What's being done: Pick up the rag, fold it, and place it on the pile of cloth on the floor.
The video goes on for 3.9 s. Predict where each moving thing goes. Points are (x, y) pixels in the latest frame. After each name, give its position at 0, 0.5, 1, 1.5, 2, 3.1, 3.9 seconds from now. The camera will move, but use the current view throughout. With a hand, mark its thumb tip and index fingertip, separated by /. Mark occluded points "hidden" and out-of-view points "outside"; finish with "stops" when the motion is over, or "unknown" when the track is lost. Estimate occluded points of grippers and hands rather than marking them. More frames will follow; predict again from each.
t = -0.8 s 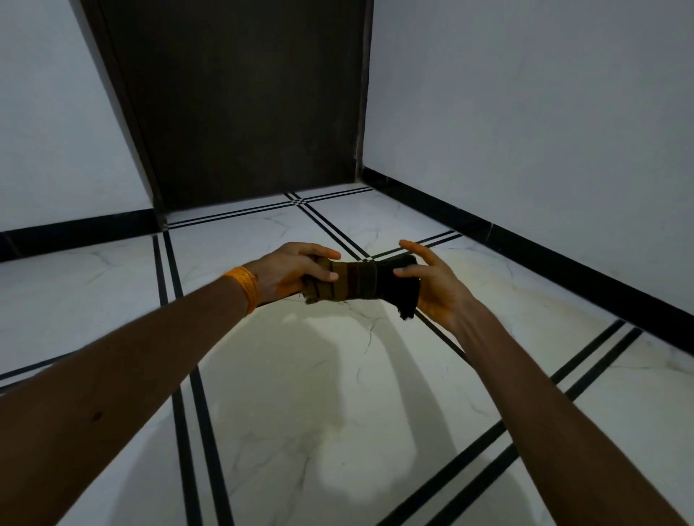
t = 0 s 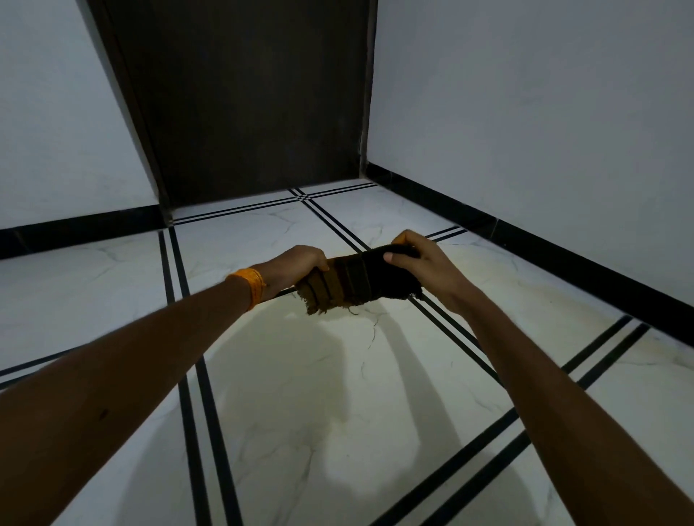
black and mustard striped rag: (359, 278) (382, 273) (378, 277) (376, 294) (423, 221) hidden hidden
left hand: (326, 265)/(326, 273) (375, 291)/(383, 283) (386, 267)/(386, 251) (380, 280)/(385, 267) (397, 207)/(386, 218) unknown
right hand: (388, 256)/(391, 257) (386, 247)/(380, 221) (402, 258)/(396, 289) (377, 274)/(375, 264) (427, 207)/(427, 193) unknown

